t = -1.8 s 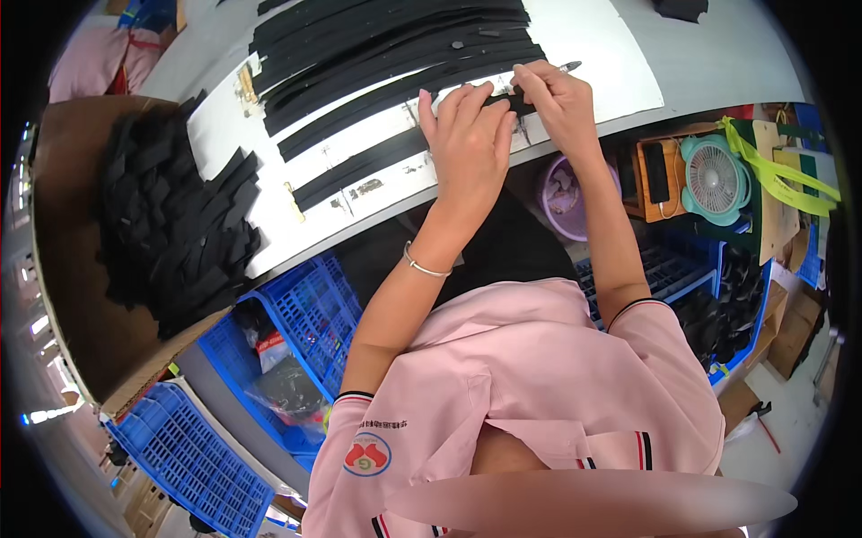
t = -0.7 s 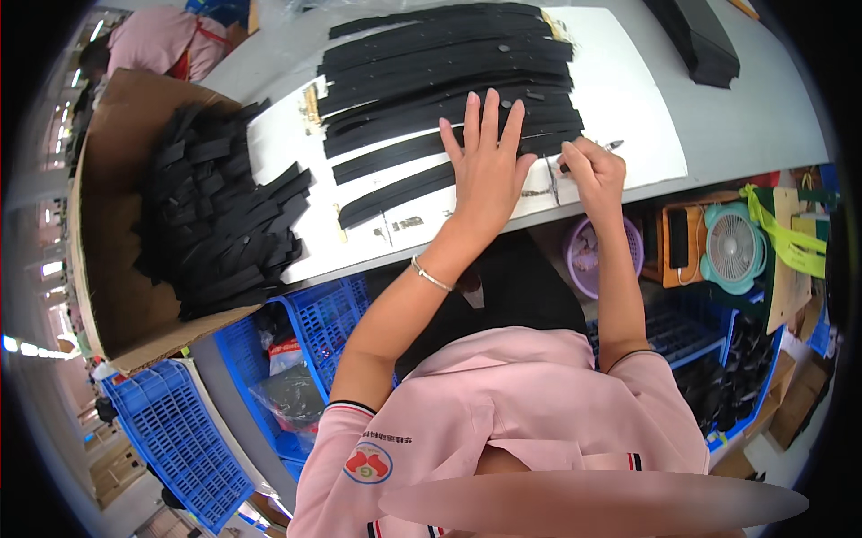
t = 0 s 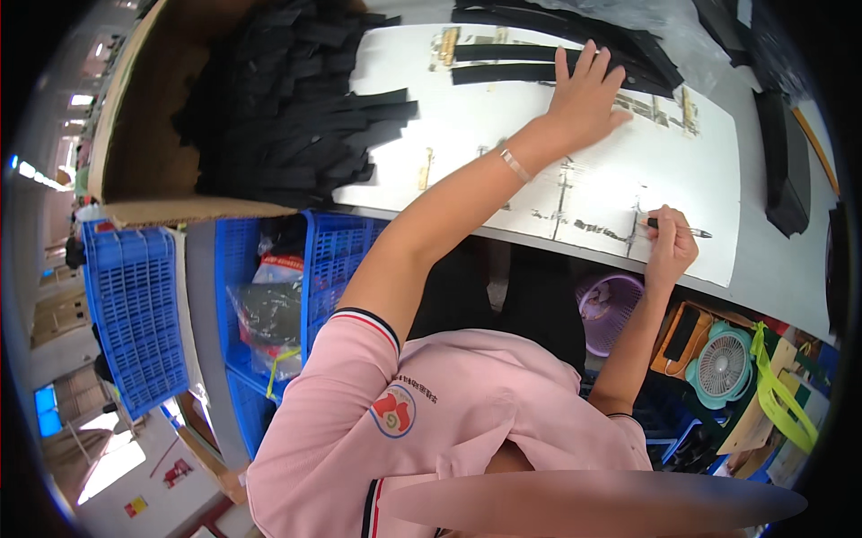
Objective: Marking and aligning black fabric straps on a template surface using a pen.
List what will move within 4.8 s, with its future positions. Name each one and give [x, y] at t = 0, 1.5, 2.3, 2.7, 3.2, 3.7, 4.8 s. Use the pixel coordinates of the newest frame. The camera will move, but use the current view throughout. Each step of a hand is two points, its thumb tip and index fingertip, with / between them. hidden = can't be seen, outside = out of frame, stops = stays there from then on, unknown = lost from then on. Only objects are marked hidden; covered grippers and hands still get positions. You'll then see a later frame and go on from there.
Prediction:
marking pen: [677, 227] [649, 237] [623, 264] [610, 265] [652, 266] [654, 266] [521, 176]
bunch of black fabric straps: [579, 30] [510, 41] stops
black fabric strap: hidden [481, 187] [526, 196] [525, 184] [551, 191] stops
black fabric strap: hidden [487, 166] [512, 108] stops
left hand: [622, 113]/[616, 71] [582, 202]/[580, 192] [535, 200]/[533, 193] [556, 189]/[557, 183] [513, 212]/[516, 183] [482, 219]/[470, 177] [488, 220]/[471, 180]
right hand: [662, 208]/[649, 213] [634, 215]/[638, 197] [616, 239]/[630, 221] [607, 247]/[621, 229] [644, 248]/[655, 231] [649, 242]/[657, 221] [494, 170]/[495, 171]

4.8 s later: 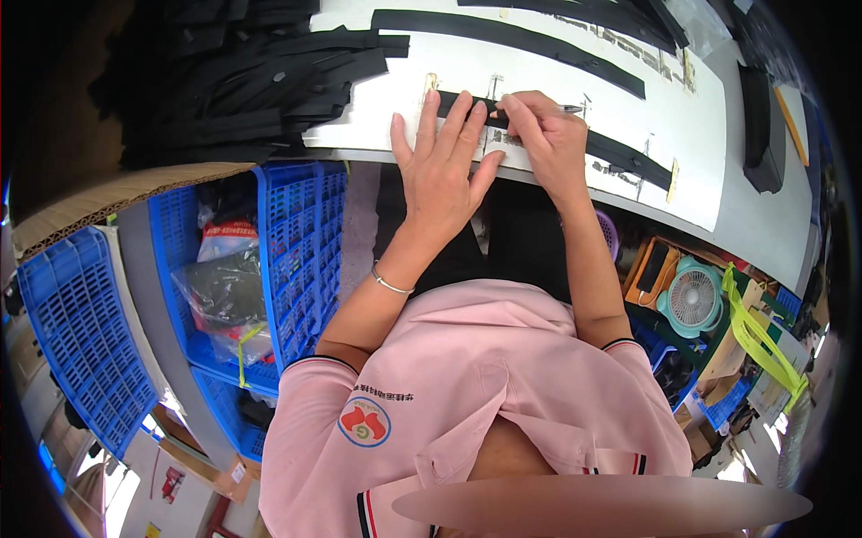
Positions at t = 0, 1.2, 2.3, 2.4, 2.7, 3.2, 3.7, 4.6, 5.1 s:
marking pen: [539, 110] [614, 136] [670, 170] [670, 169] [663, 164] [658, 170] [669, 177] [676, 129] [636, 205]
black fabric strap: [566, 133] [561, 134] [552, 132] [557, 132] [561, 135] [557, 135] [559, 133] [588, 63] [587, 60]
black fabric strap: [519, 36] [519, 36] [519, 36] [519, 36] [519, 36] [519, 36] [519, 36] [533, 105] [551, 113]
left hand: [494, 156]/[479, 111] [560, 188]/[563, 139] [555, 177]/[563, 140] [564, 177]/[572, 141] [628, 169]/[631, 156] [626, 166]/[627, 157] [626, 156]/[628, 144] [573, 138]/[600, 134] [585, 172]/[600, 143]
right hand: [509, 101]/[506, 103] [594, 118]/[585, 121] [661, 151]/[648, 151] [660, 151]/[647, 151] [653, 147]/[642, 147] [649, 154]/[640, 157] [659, 157]/[645, 161] [661, 114]/[662, 100] [624, 189]/[646, 174]

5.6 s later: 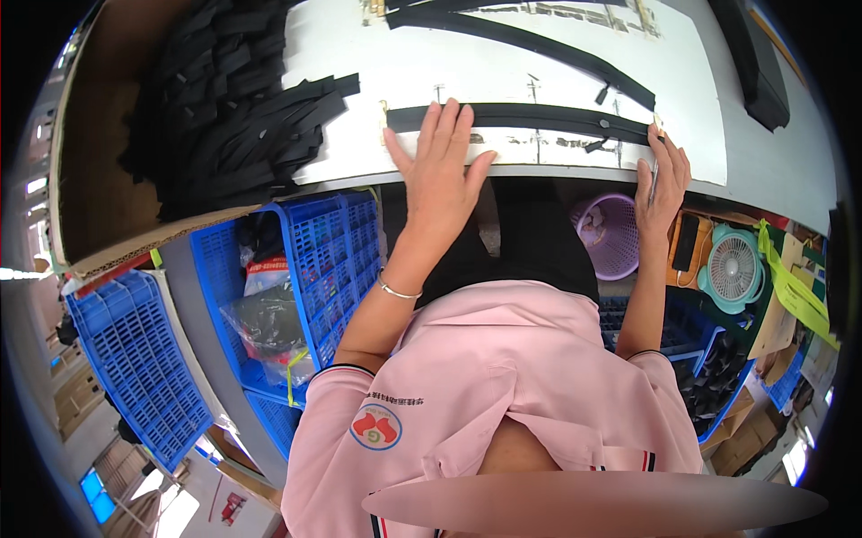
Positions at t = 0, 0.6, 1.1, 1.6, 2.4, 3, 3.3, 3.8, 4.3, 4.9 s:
marking pen: [656, 172] [574, 125] [485, 97] [481, 109] [582, 105] [575, 112] [567, 114] [662, 124] [647, 124] [642, 132]
left hand: [491, 157]/[470, 113] [462, 161]/[434, 120] [469, 162]/[436, 120] [468, 162]/[437, 120] [470, 164]/[440, 118] [534, 174]/[523, 129] [531, 173]/[522, 130] [525, 172]/[515, 129] [603, 137]/[601, 128] [600, 135]/[599, 132]
right hand: [638, 157]/[649, 135] [546, 112]/[537, 98] [457, 97]/[458, 100] [452, 110]/[454, 115] [561, 93]/[553, 99] [551, 98]/[546, 106] [546, 104]/[544, 118] [645, 108]/[630, 112] [631, 106]/[621, 111] [627, 115]/[619, 123]

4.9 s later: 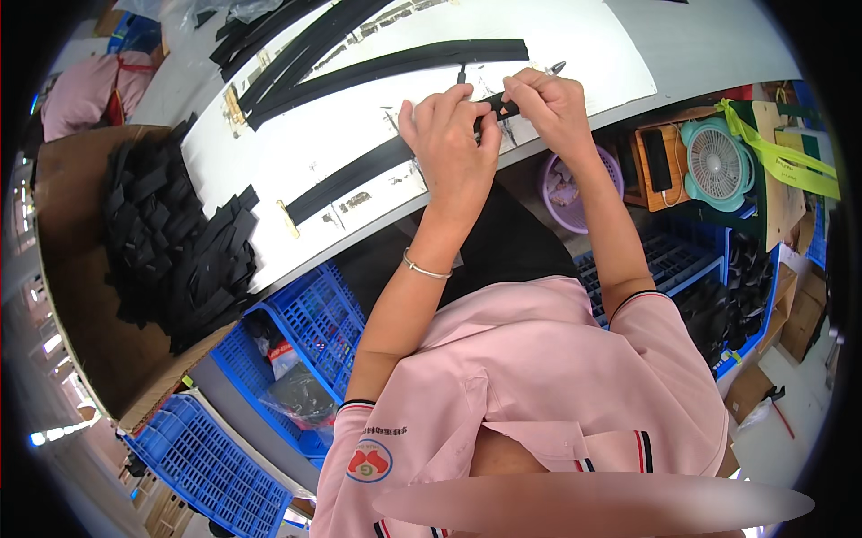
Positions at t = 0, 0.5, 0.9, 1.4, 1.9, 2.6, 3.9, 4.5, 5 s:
marking pen: [532, 89] [549, 91] [556, 72] [486, 85] [460, 66] [553, 107] [362, 152] [363, 163] [394, 144]
black fabric strap: [381, 66] [381, 66] [354, 46] [335, 70] stops
black fabric strap: [408, 145] [405, 141] [372, 100] [369, 98] [355, 56] [345, 72] stops
black fabric strap: hidden hidden hidden [222, 246] [275, 203] [400, 126] [396, 146] stops
left hand: [489, 117]/[486, 115] [493, 113]/[472, 71] [442, 61]/[401, 30] [249, 227]/[229, 221] [346, 171]/[334, 156] [399, 169]/[353, 145] [377, 205]/[323, 188] stops
right hand: [505, 82]/[505, 92] [527, 82]/[519, 93] [532, 65]/[519, 58] [470, 90]/[447, 54] [435, 72]/[427, 39] [529, 102]/[526, 78] [339, 165]/[339, 162] [341, 174]/[343, 171] [370, 152]/[369, 159]

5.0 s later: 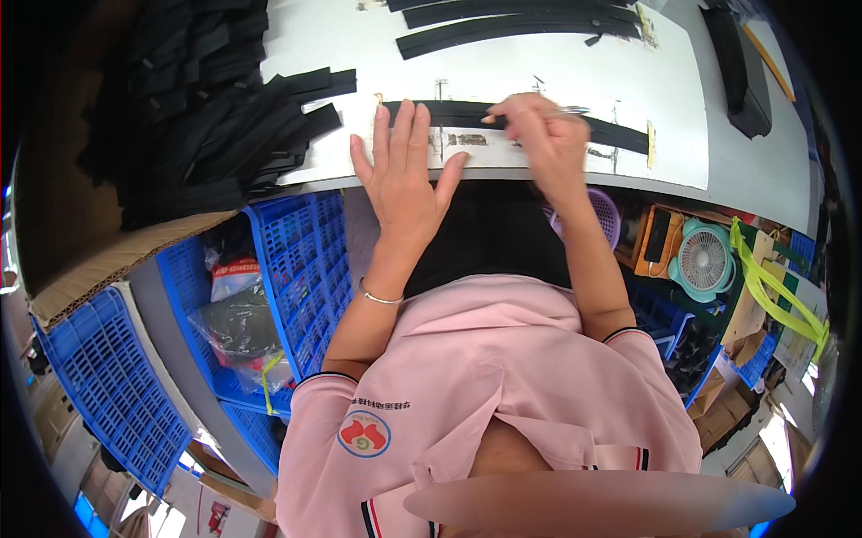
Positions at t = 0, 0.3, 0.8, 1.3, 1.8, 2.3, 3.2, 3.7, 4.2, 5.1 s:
marking pen: [536, 114] [579, 111] [573, 111] [573, 120] [572, 128] [650, 138] [633, 141] [648, 138] [643, 133] [621, 71]
black fabric strap: [515, 117] [516, 119] [522, 121] [518, 121] [518, 122] [525, 121] [521, 121] [515, 64] [518, 66] [506, 20]
left hand: [460, 157]/[424, 114] [455, 158]/[419, 113] [538, 164]/[533, 119] [529, 155]/[529, 125] [526, 152]/[527, 125] [564, 148]/[567, 127] [592, 144]/[602, 132] [568, 87]/[573, 59] [212, 113]/[197, 128] [365, 56]/[343, 37]
right hand: [512, 106]/[498, 111] [560, 98]/[549, 103] [552, 99]/[545, 104] [550, 108]/[544, 115] [557, 120]/[549, 129] [636, 121]/[620, 122] [623, 132]/[611, 136] [631, 125]/[632, 103] [628, 119]/[630, 98] [599, 66]/[606, 50]

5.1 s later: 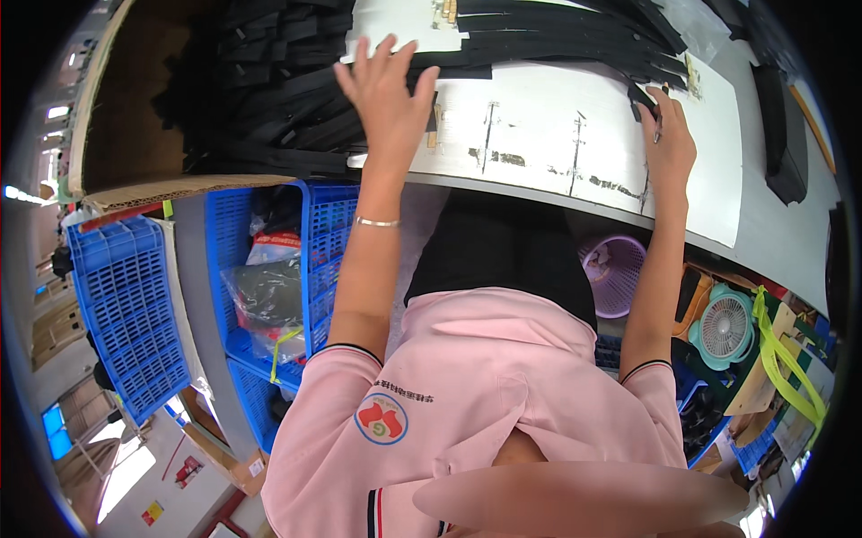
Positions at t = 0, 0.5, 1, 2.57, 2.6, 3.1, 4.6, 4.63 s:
marking pen: [660, 116] [661, 121] [671, 188] [557, 121] [549, 119] [531, 122] [615, 145] [615, 145]
black fabric strap: [559, 56] [565, 60] [575, 68] stops
black fabric strap: [377, 78] [386, 79] [534, 140] [563, 145] stops
left hand: [429, 70]/[412, 51] [483, 81]/[483, 74] [580, 153]/[583, 143] [499, 176]/[482, 132] [500, 176]/[483, 132] [502, 176]/[483, 132] [528, 184]/[514, 138] [540, 189]/[530, 142]
right hand: [640, 110]/[648, 94] [641, 111]/[650, 92] [650, 176]/[655, 157] [540, 121]/[530, 116] [527, 117]/[519, 114] [506, 122]/[507, 123] [593, 134]/[588, 135] [593, 135]/[588, 135]

